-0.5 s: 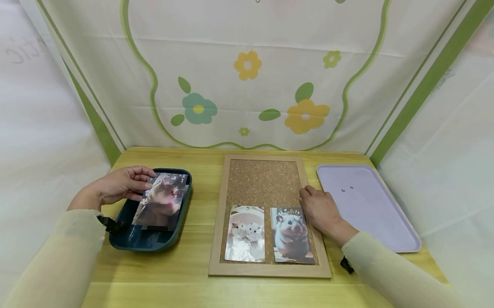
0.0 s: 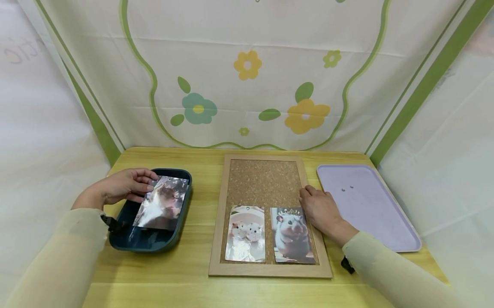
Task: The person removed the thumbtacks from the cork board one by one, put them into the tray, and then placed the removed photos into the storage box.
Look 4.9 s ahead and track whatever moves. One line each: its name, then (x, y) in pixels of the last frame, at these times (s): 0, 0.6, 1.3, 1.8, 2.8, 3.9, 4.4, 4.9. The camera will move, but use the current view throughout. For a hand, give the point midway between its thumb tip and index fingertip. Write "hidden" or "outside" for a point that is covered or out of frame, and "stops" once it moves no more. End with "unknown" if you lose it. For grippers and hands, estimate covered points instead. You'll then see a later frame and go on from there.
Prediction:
left hand: (152, 184) (156, 185) (157, 185) (157, 185) (185, 183) (238, 227) (240, 233) (239, 234)

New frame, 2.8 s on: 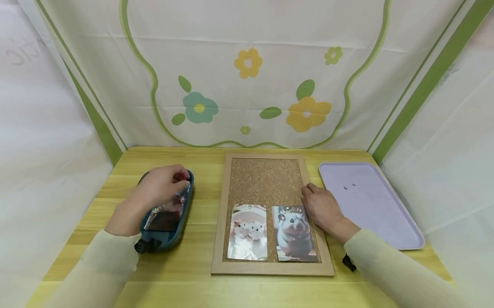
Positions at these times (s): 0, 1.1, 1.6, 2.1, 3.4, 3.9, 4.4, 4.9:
left hand: (187, 182) (240, 226) (241, 232) (241, 232) unknown
right hand: (305, 196) (304, 196) (305, 197) (304, 196) (306, 194) (299, 182) (279, 178) (258, 190)

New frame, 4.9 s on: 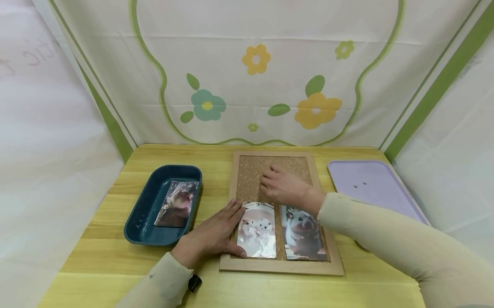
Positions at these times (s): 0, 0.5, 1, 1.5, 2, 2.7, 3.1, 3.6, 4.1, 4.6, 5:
right hand: (265, 188) (255, 201) (255, 205) (258, 206) (256, 206) stops

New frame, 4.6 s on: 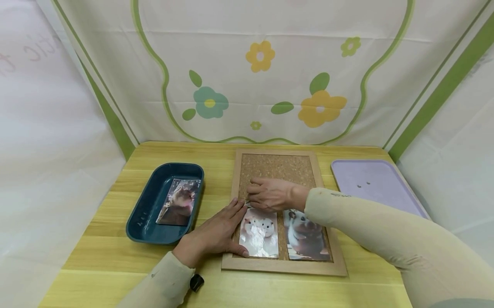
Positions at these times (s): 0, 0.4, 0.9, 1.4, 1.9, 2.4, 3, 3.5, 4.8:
right hand: (255, 204) (255, 205) (256, 205) (261, 199) (267, 195) (277, 190) (290, 183) (303, 181) (366, 183)

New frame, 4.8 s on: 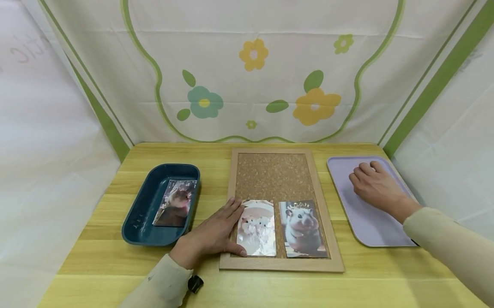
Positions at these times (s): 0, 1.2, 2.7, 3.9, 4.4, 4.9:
right hand: (361, 180) (375, 182) (311, 189) (271, 231) stops

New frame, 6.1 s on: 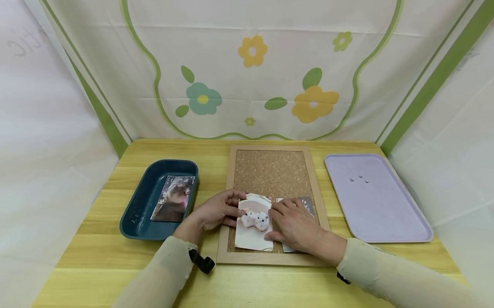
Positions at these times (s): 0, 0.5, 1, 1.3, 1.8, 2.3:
photo of two white hamsters: (254, 222) (254, 221) (255, 219) (255, 217) (252, 208) (245, 205)
left hand: (246, 207) (244, 208) (244, 207) (243, 203) (240, 196) (233, 191)
right hand: (268, 227) (268, 226) (277, 215) (292, 208) (301, 209) (302, 211)

